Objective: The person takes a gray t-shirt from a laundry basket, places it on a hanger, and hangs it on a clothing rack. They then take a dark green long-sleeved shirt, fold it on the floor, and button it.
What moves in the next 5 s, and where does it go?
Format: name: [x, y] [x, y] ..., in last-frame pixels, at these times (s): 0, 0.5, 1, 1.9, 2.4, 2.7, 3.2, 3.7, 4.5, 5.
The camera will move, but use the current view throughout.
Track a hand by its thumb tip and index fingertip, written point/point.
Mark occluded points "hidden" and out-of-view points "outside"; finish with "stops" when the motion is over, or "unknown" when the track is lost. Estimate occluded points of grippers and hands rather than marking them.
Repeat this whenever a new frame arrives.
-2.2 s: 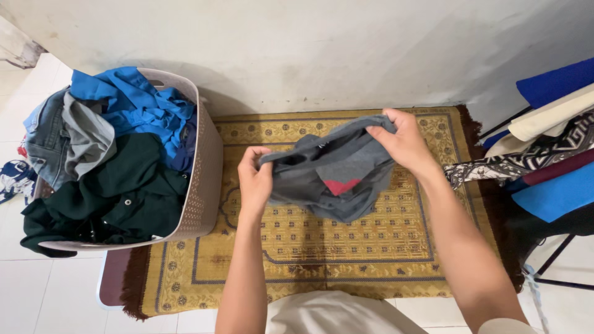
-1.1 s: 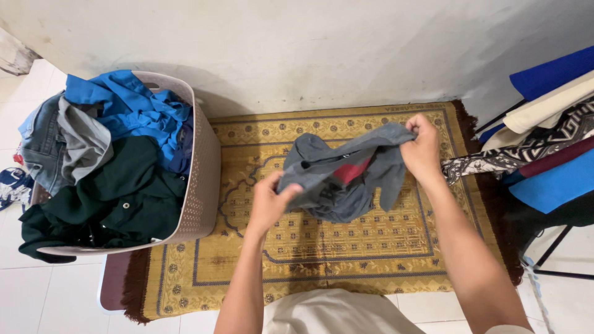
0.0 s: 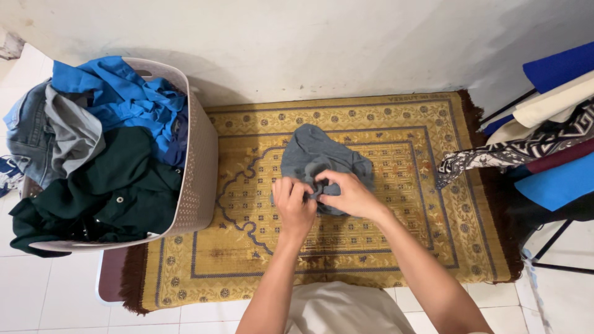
gray t-shirt with red heart print: [325, 172] [325, 172] [328, 175] [357, 206] [399, 246] [421, 295] [468, 298] outside [364, 220] [353, 190]
left hand: [305, 192]/[306, 191] [321, 187]/[314, 176] [302, 177]/[300, 176] [299, 190]/[297, 178] [295, 196]/[296, 195] [310, 234]/[297, 222] [267, 176]/[266, 169] [274, 167]/[265, 165] [295, 163]/[293, 162] [297, 137]/[296, 134]
right hand: [319, 199]/[316, 180] [342, 181]/[344, 168] [341, 192]/[352, 167] [410, 202]/[407, 192] [437, 185]/[458, 192] [461, 232]/[478, 205] [565, 146]/[559, 138] [552, 172]/[537, 152] [404, 171]/[403, 171] [378, 181]/[379, 175]

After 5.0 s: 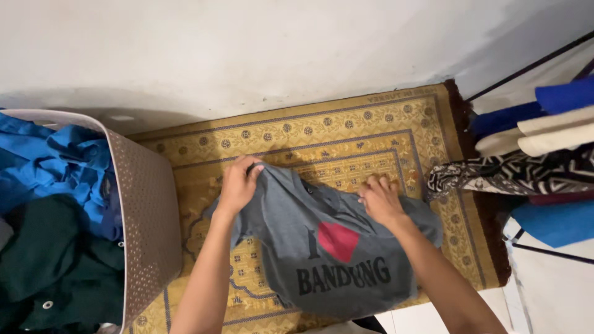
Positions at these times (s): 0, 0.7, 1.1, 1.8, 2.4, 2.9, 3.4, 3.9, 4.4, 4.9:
gray t-shirt with red heart print: [334, 243] [345, 234] [410, 275] stops
left hand: [262, 167]/[260, 163] [284, 176]/[279, 161] [362, 214]/[365, 206] outside outside unknown
right hand: [363, 200]/[363, 193] [385, 179]/[388, 162] [408, 214]/[409, 201] outside outside unknown

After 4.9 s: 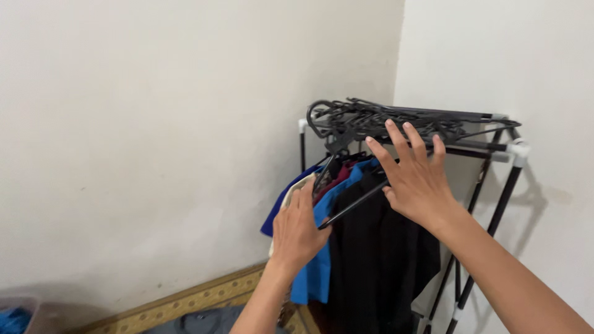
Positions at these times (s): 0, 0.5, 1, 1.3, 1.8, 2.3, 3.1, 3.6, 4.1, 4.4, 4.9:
gray t-shirt with red heart print: [204, 324] [204, 324] [204, 324] [204, 324] [204, 324] outside outside outside outside outside outside
black plastic hanger: [355, 172] [255, 247] [221, 282] [213, 294] [202, 297] [226, 292] [230, 286] [199, 306] [186, 310] stops
left hand: [326, 223]/[310, 177] [228, 299]/[206, 252] [205, 326]/[183, 283] outside/[182, 295] [185, 333]/[174, 298] [174, 315]/[179, 312] [189, 308]/[186, 310] [187, 304]/[185, 307] [182, 308]/[181, 302] [185, 314]/[182, 313] [181, 311]/[178, 311]
right hand: [387, 190]/[369, 142] [284, 259]/[267, 215] [247, 308]/[232, 250] [236, 317]/[218, 262] [216, 320]/[212, 268] [233, 311]/[225, 274] [240, 302]/[229, 272] [207, 326]/[194, 294] [196, 330]/[188, 299] [224, 311]/[232, 304] [238, 311]/[236, 307]

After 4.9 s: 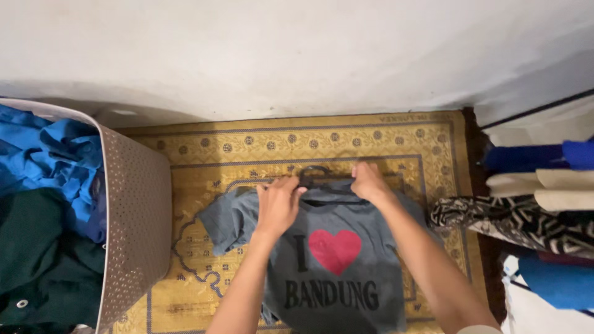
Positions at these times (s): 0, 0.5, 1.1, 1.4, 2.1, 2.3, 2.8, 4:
gray t-shirt with red heart print: [332, 255] [336, 256] [339, 268] [341, 281] outside outside outside outside
black plastic hanger: [311, 187] [297, 191] [309, 210] [308, 239] outside outside outside outside
left hand: [304, 189]/[298, 185] [291, 187]/[289, 182] [301, 210]/[296, 209] [300, 238]/[292, 236] outside outside outside outside
right hand: [358, 184]/[354, 175] [380, 198]/[381, 195] [374, 208]/[379, 197] [383, 230]/[378, 220] outside outside outside outside

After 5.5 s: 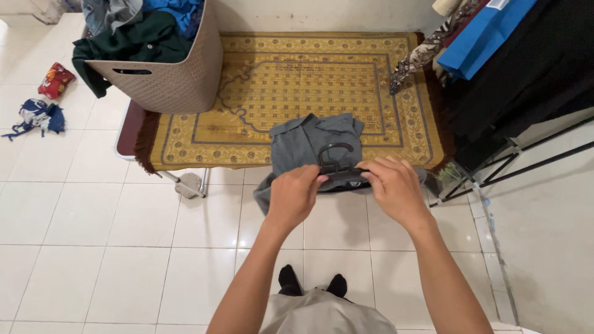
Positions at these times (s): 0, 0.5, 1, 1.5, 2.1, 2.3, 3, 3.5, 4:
gray t-shirt with red heart print: [320, 162] [322, 163] [358, 168] [336, 210] [349, 198] [351, 203] [345, 212] [349, 215] [338, 203]
black plastic hanger: [339, 174] [280, 149] [290, 129] [337, 167] [354, 174] [363, 175] [396, 177] [355, 179] [339, 180]
left hand: [327, 177]/[316, 178] [272, 149]/[270, 148] [283, 128]/[282, 129] [326, 163]/[319, 160] [341, 176]/[336, 169] [352, 180]/[349, 173] [286, 187]/[282, 184] [345, 192]/[343, 179] [340, 178]/[331, 180]
right hand: [364, 175]/[362, 166] [363, 174]/[370, 157] [424, 156]/[425, 140] [412, 185]/[412, 180] [383, 188]/[387, 172] [359, 180]/[360, 171] [391, 174]/[394, 175] [354, 179]/[355, 178] [394, 193]/[395, 189]

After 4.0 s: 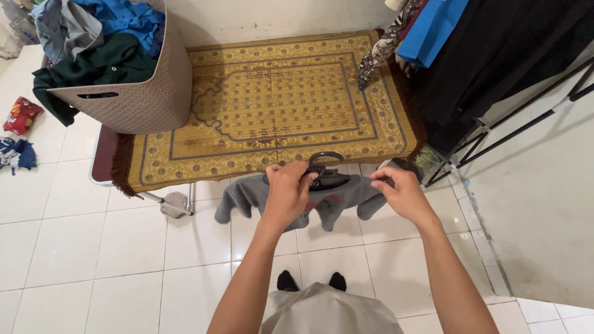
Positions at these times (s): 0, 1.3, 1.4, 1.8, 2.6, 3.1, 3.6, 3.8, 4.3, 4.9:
gray t-shirt with red heart print: [317, 199] [308, 199] [312, 197] [331, 205] [349, 201] [348, 192] [348, 191] [342, 192] [317, 188] [294, 145]
black plastic hanger: [316, 176] [303, 173] [316, 175] [335, 177] [392, 167] [400, 157] [396, 152] [390, 151] [336, 145] [295, 80]
left hand: [316, 174]/[308, 177] [299, 169]/[291, 176] [311, 173]/[305, 175] [320, 186]/[313, 172] [263, 178]/[262, 175] [276, 193]/[259, 183] [236, 190]/[241, 185] [228, 189]/[234, 181] [269, 169]/[265, 169] [232, 109]/[219, 115]
right hand: [372, 184]/[372, 180] [403, 186]/[405, 180] [376, 188]/[378, 177] [335, 174]/[337, 170] [387, 161]/[389, 163] [391, 149]/[393, 151] [389, 147]/[390, 147] [382, 145]/[384, 144] [333, 149]/[338, 128] [360, 87]/[364, 82]

